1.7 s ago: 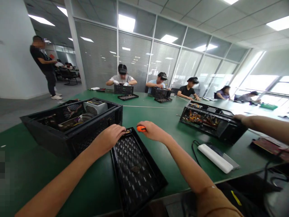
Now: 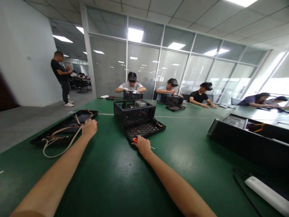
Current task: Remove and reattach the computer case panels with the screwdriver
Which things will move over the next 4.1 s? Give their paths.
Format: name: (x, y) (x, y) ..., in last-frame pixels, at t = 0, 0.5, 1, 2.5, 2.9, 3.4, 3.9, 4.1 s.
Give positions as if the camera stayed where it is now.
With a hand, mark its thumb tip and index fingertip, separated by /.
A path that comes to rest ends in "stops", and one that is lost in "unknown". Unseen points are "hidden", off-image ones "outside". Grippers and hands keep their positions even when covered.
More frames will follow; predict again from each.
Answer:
orange-handled screwdriver: (137, 141) (129, 130) (127, 128) outside (187, 214) (168, 187) (165, 172) (138, 165)
black perforated panel: (144, 130) (141, 122) (140, 121) (150, 140) stops
black panel with ribbon cables: (67, 128) (67, 133) (67, 138) outside outside outside outside outside
right hand: (133, 144)/(139, 140) (126, 132)/(131, 129) (126, 130)/(131, 128) outside outside/(177, 201) (166, 191)/(167, 181) (157, 180)/(159, 173) (128, 171)/(132, 168)

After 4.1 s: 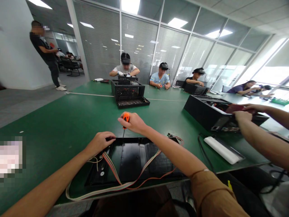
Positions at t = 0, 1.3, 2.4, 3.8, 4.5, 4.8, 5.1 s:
orange-handled screwdriver: (126, 119) (116, 122) (117, 124) (114, 122) (115, 124) (113, 124) (114, 126)
right hand: (119, 120)/(122, 122) (109, 123)/(112, 125) (110, 125)/(113, 124) (111, 126)/(111, 117) (108, 128)/(111, 124) (109, 127)/(113, 123) (106, 129)/(110, 121)

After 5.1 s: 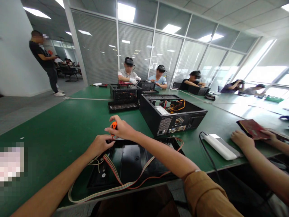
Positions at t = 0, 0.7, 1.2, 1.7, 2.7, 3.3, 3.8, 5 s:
right hand: (107, 131)/(110, 124) (114, 127)/(115, 124) (110, 130)/(112, 127) (109, 130)/(114, 125) (109, 132)/(114, 127) (109, 132)/(114, 126) (111, 130)/(112, 128) (110, 132)/(114, 128)

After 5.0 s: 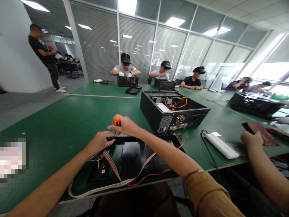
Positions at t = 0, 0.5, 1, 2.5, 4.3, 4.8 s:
orange-handled screwdriver: (116, 124) (119, 121) (121, 121) (125, 118) (161, 107) (184, 112)
black panel with ribbon cables: (135, 159) (137, 156) (138, 155) (137, 152) hidden (71, 110)
black computer case with orange wiring: (173, 111) (173, 111) (173, 111) (173, 111) (163, 105) (161, 107)
left hand: (115, 140)/(117, 139) (118, 136)/(120, 135) (119, 134)/(121, 134) (120, 132)/(122, 131) unknown
right hand: (109, 128)/(114, 125) (115, 124)/(117, 122) (115, 125)/(119, 121) (121, 121)/(124, 121) (161, 107)/(164, 101) (181, 111)/(187, 113)

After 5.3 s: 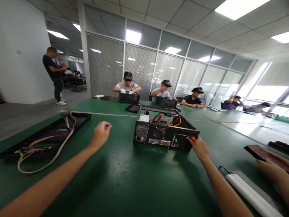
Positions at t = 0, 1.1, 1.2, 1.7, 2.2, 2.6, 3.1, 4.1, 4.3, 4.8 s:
orange-handled screwdriver: (192, 139) (176, 122) (173, 122) (155, 117) (144, 122) (143, 158) (142, 165) (142, 165) (143, 165) (143, 168)
black computer case with orange wiring: (165, 130) (156, 116) (153, 116) (136, 112) (136, 110) (135, 119) stops
right hand: (188, 137)/(196, 140) (174, 122)/(177, 123) (172, 122)/(175, 122) (154, 119)/(157, 117) (143, 125)/(143, 122) (141, 159)/(139, 153) (140, 169)/(140, 160) (141, 167)/(142, 162) (141, 168)/(142, 162) (136, 172)/(143, 164)

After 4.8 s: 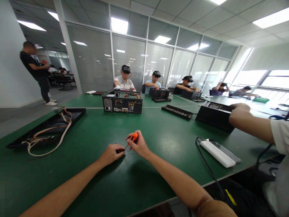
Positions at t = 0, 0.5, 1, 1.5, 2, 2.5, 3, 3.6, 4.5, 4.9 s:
orange-handled screwdriver: (133, 139) (131, 137) (132, 136) (134, 139) (135, 139) (130, 137) (123, 127) (123, 130) (134, 142) (131, 144)
left hand: (125, 152)/(126, 152) (125, 153)/(126, 153) (124, 152)/(126, 152) (125, 152)/(126, 152) (124, 152)/(125, 151) (125, 151)/(126, 151) (123, 144)/(123, 143) (122, 145)/(123, 144) (116, 138)/(116, 136) (115, 137)/(116, 135)
right hand: (127, 141)/(133, 137) (128, 141)/(129, 138) (129, 139)/(130, 134) (128, 141)/(130, 138) (127, 142)/(131, 141) (126, 141)/(128, 135) (122, 125)/(121, 122) (120, 131)/(123, 127) (134, 145)/(132, 142) (132, 147)/(132, 145)

